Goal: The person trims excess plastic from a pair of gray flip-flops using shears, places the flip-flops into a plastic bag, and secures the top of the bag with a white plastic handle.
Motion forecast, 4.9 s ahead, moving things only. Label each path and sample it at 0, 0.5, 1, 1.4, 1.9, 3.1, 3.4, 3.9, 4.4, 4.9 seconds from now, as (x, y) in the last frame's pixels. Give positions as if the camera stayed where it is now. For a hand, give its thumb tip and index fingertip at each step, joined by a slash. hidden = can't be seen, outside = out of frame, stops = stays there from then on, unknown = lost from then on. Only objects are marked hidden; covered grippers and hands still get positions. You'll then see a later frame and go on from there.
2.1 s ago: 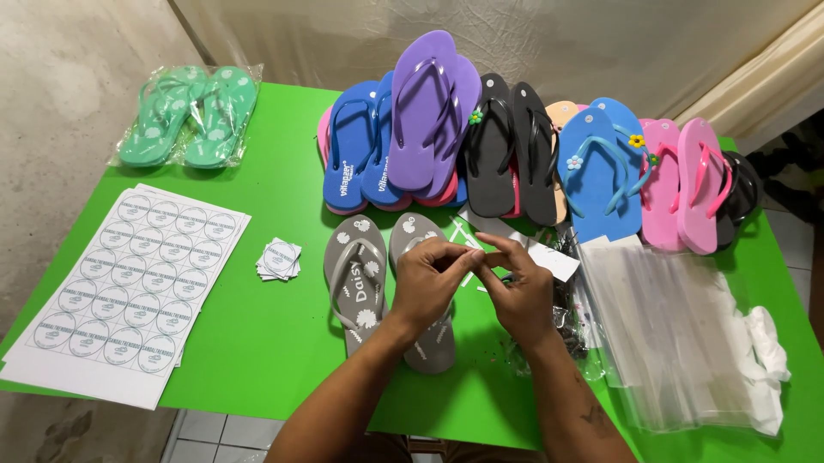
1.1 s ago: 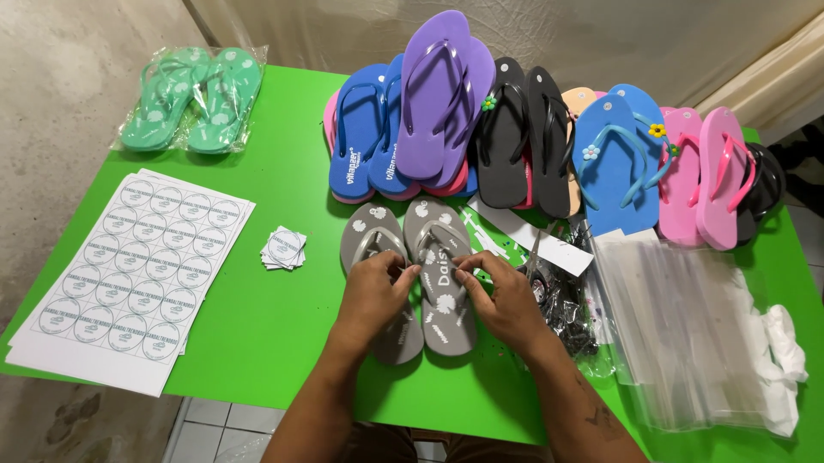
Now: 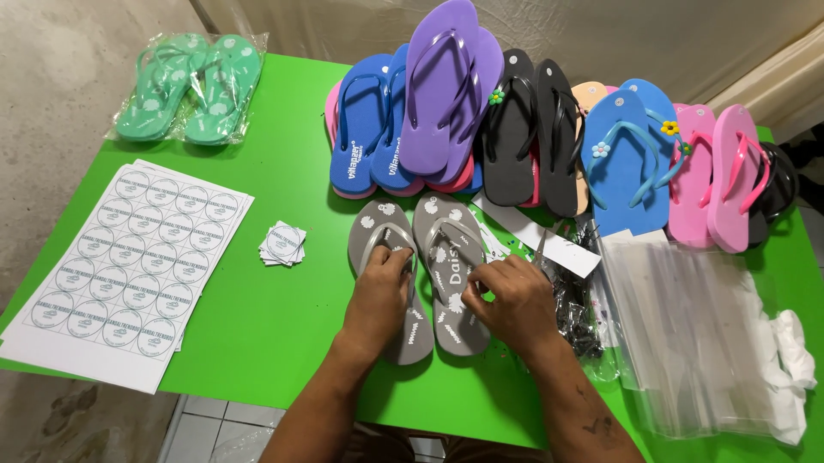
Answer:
left hand: (407, 277)/(411, 253) (407, 277)/(410, 269) (445, 303)/(446, 272) (434, 263)/(441, 250) (444, 259)/(440, 251) (441, 262)/(443, 260) (441, 261)/(443, 261) (432, 262)/(442, 262) (440, 261)/(443, 259) (439, 263)/(445, 262)
right hand: (474, 280)/(476, 286) (459, 273)/(454, 274) (448, 282)/(443, 260) (457, 263)/(451, 253) (456, 261)/(461, 252) (453, 263)/(450, 255) stops

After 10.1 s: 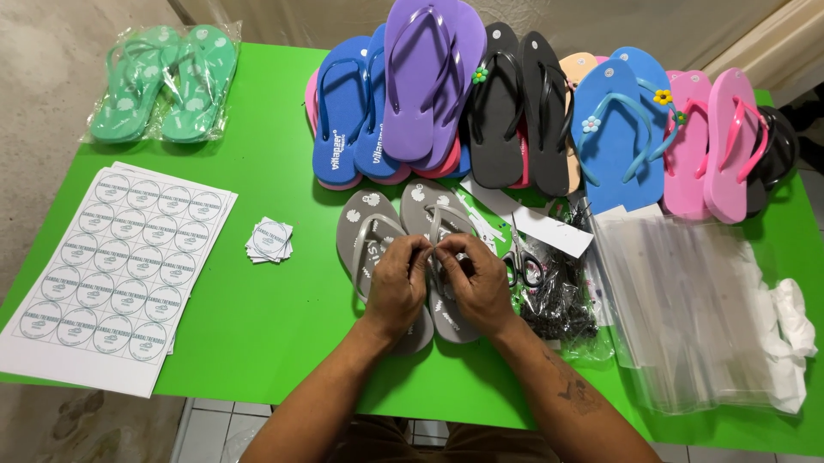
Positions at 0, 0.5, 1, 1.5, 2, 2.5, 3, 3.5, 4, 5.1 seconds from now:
pair of gray Daisy flip-flops: (411, 266) (411, 266) (411, 266) (412, 278) (440, 164) (445, 160) stops
clear plastic bag with white header: hidden hidden hidden hidden hidden hidden (659, 306) (659, 306) (659, 306) (575, 318)
left hand: (429, 248)/(430, 249) (429, 245)/(426, 241) (419, 244)/(400, 234) (420, 262)/(418, 243) (450, 165)/(450, 149) (452, 189)/(455, 177) (502, 259)/(507, 254) (505, 266)/(515, 259) (518, 273)/(525, 268) (593, 295)/(561, 314)
right hand: (439, 248)/(438, 245) (445, 249)/(444, 249) (427, 286)/(427, 284) (481, 237)/(486, 235) (541, 225)/(532, 229) (517, 228)/(515, 233) (643, 303)/(720, 284) (703, 303)/(757, 306) (777, 308)/(792, 310) (615, 289)/(647, 251)

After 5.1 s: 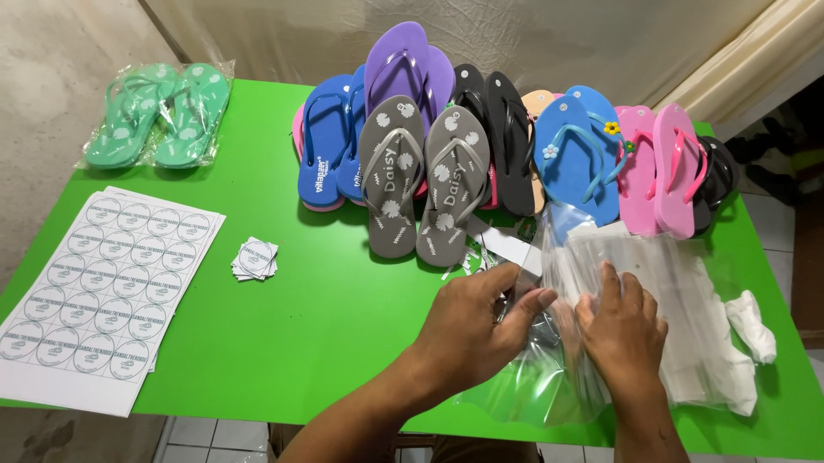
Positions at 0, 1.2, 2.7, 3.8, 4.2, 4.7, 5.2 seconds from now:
clear plastic bag with white header: (547, 328) (344, 301) (374, 312) (322, 323) (311, 334) stops
left hand: (548, 295)/(522, 314) (250, 246)/(258, 271) (274, 290)/(319, 263) (175, 329)/(157, 317) (340, 324)/(337, 282) (306, 319)/(281, 273) (375, 223)/(329, 194)
right hand: (583, 300)/(609, 264) (455, 301)/(464, 292) (444, 290)/(439, 279) (430, 284)/(426, 264) (403, 308)/(427, 250) (381, 365)/(381, 308) (382, 362)/(381, 309)

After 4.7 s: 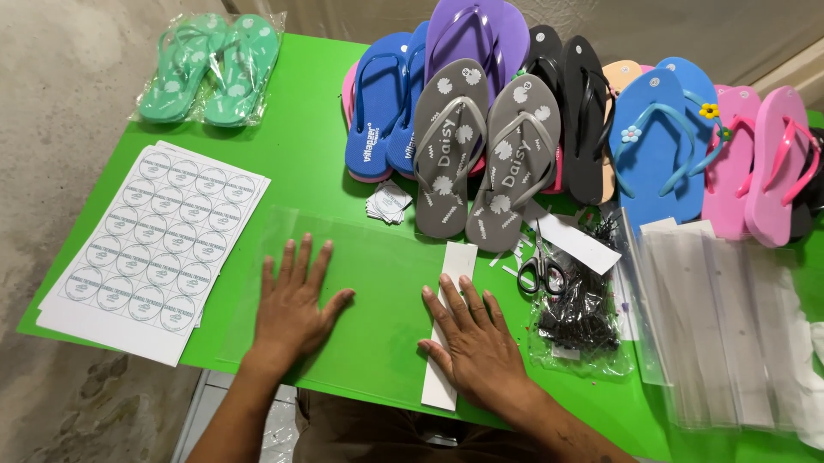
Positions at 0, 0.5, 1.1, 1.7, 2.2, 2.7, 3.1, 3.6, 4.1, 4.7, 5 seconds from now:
pair of gray Daisy flip-flops: (484, 154) (484, 154) (484, 158) (488, 165) (519, 150) (518, 196) (514, 199) (513, 204) (510, 213) (507, 211) (515, 220)
left hand: (348, 290)/(326, 242) (428, 199)/(381, 163) (444, 196)/(406, 176) (445, 201)/(427, 181) (433, 175)/(425, 161) (440, 185)/(442, 183) (431, 182)/(433, 195) (416, 184)/(424, 204) (416, 192)/(421, 209) (408, 189)/(418, 217) (432, 188)/(433, 212)
right hand: (420, 345)/(426, 289) (422, 343)/(426, 289) (532, 171)/(539, 144) (523, 122)/(545, 89) (597, 47)/(597, 46) (630, 155)/(627, 152) (643, 206)/(643, 194) (638, 209)/(637, 196) (627, 208)/(626, 197) (622, 213)/(623, 202) (619, 199)/(617, 208)

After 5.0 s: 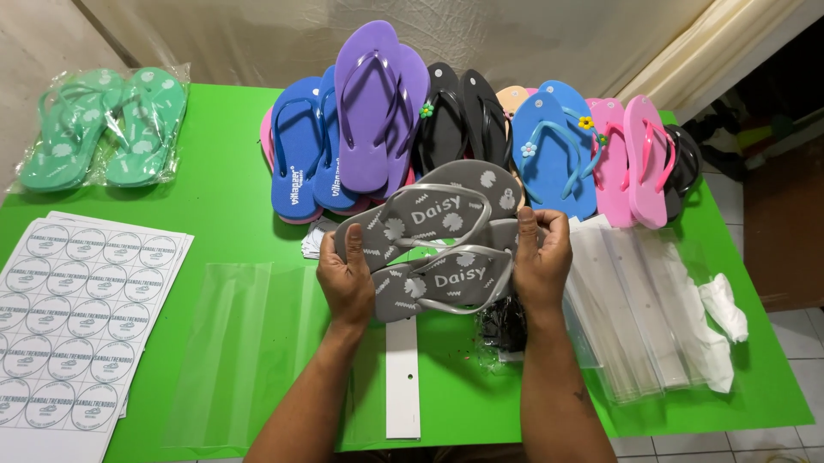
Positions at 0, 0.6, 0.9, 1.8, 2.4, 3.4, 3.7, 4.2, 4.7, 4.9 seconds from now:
pair of gray Daisy flip-flops: (443, 242) (445, 256) (452, 255) (503, 224) (512, 249) (451, 299) (444, 314) (435, 319) (425, 325) (414, 338)
clear plastic bag with white header: (299, 351) (299, 351) (299, 351) (299, 351) (296, 367) (279, 353) (277, 358) (276, 364) (276, 359) (277, 350)
left hand: (358, 225)/(364, 247) (363, 221)/(368, 244) (364, 224)/(370, 242) (414, 331)/(378, 331) (389, 341)/(379, 320) (371, 327)/(366, 302) (369, 331)/(368, 297) (362, 325)/(363, 290) (373, 319)/(373, 277) (367, 312)/(362, 271)
right hand: (527, 211)/(528, 218) (509, 237)/(504, 220) (528, 229)/(511, 221) (573, 219)/(568, 212) (587, 222)/(580, 216) (514, 254)/(518, 267) (484, 277)/(506, 248) (507, 263)/(505, 292) (479, 291)/(474, 266) (463, 303)/(459, 279)

